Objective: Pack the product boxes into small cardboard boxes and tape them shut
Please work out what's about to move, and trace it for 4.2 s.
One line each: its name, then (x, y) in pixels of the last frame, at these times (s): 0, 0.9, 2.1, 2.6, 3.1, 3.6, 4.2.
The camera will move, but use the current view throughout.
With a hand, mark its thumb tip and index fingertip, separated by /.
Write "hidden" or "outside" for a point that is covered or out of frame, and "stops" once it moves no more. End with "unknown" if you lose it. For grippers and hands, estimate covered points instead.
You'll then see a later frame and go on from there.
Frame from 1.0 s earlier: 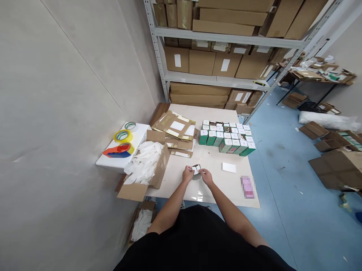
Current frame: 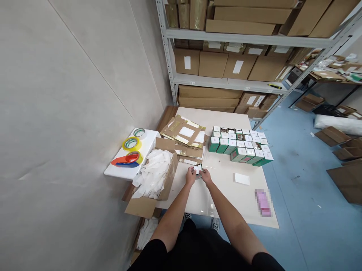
orange and blue tape dispenser: (127, 160) (127, 160) (130, 162) (136, 162) (187, 162) (233, 181) (242, 198)
left hand: (195, 170)/(194, 168) (202, 179)/(201, 175) (107, 199)/(113, 195) (108, 199)/(112, 200) (166, 178)/(168, 175) (216, 179)/(214, 179) (219, 185)/(218, 183)

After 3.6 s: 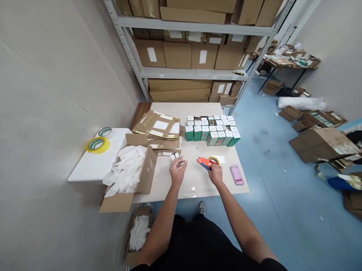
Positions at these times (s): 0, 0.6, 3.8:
orange and blue tape dispenser: (208, 163) (220, 177) hidden
small brown cardboard box: (162, 125) (162, 125) (156, 118)
left hand: (186, 161)/(185, 162) (191, 166)/(191, 165) (137, 118)/(137, 118)
right hand: (209, 169)/(209, 168) (219, 180)/(220, 178) unknown

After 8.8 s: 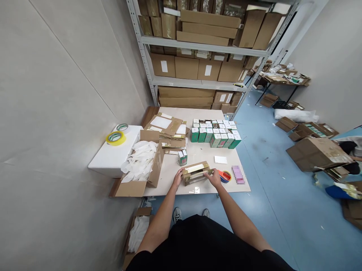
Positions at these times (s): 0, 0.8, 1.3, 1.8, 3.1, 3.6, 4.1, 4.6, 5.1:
orange and blue tape dispenser: (223, 176) (223, 176) (223, 176) (223, 176) (223, 176) (223, 176) (234, 170) (216, 170) (215, 171)
small brown cardboard box: (196, 173) (199, 173) (198, 174) (196, 176) (195, 175) (196, 176) (199, 174) (202, 172) (205, 173)
left hand: (183, 172)/(185, 169) (189, 176)/(188, 168) (188, 175)/(188, 168) (186, 175)/(183, 167) (183, 172)/(181, 170) (186, 173)/(181, 171) unknown
right hand: (205, 173)/(210, 171) (208, 174)/(212, 172) (207, 176)/(210, 176) (204, 181)/(207, 180) (220, 172)/(222, 165) (221, 181)/(221, 178) (235, 175)/(232, 171) (217, 175)/(216, 172) (215, 176)/(213, 172)

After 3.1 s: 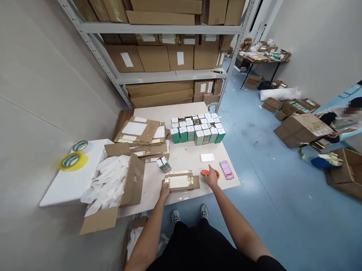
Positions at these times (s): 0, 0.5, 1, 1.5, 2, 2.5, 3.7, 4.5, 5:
orange and blue tape dispenser: (210, 174) (211, 176) (221, 168) (201, 175) (199, 176) (199, 177) (190, 179) stops
small brown cardboard box: (181, 181) (183, 182) (186, 180) (189, 177) (189, 181) (192, 181) (190, 183) (187, 182) (186, 181)
right hand: (206, 174)/(208, 165) (210, 181)/(210, 177) (223, 173)/(220, 169) (201, 181)/(201, 177) (200, 183)/(198, 177) (199, 184)/(198, 178) (191, 181)/(191, 175) (186, 177)/(194, 175) (184, 177)/(192, 174)

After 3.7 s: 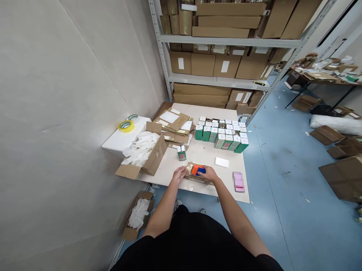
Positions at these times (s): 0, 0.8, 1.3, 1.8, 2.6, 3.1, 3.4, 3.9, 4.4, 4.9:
orange and blue tape dispenser: (198, 170) (198, 169) (196, 169) (195, 168) (194, 169) (195, 170) (203, 169) (227, 176) (218, 179) (228, 178)
right hand: (198, 172)/(200, 168) (195, 167)/(203, 169) (194, 167)/(201, 168) (193, 167)/(199, 167) (194, 168)/(198, 167) (195, 169)/(201, 167) (202, 169)/(209, 168) (225, 175)/(233, 175) (215, 177)/(217, 177) (218, 177)/(219, 176)

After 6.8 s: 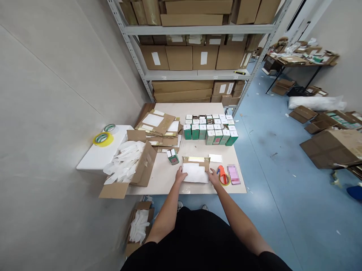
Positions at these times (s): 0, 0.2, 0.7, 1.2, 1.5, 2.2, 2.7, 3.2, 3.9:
small brown cardboard box: (196, 170) (197, 164) (199, 169) (198, 172) (198, 171) (198, 169) (198, 172) (182, 183) (158, 188)
left hand: (187, 174)/(184, 166) (186, 173)/(183, 163) (182, 171)/(181, 162) (193, 180)/(190, 174) (193, 180)/(192, 176) (192, 178)/(191, 177) (193, 183)/(192, 181) (179, 196)/(178, 196) (155, 201)/(156, 200)

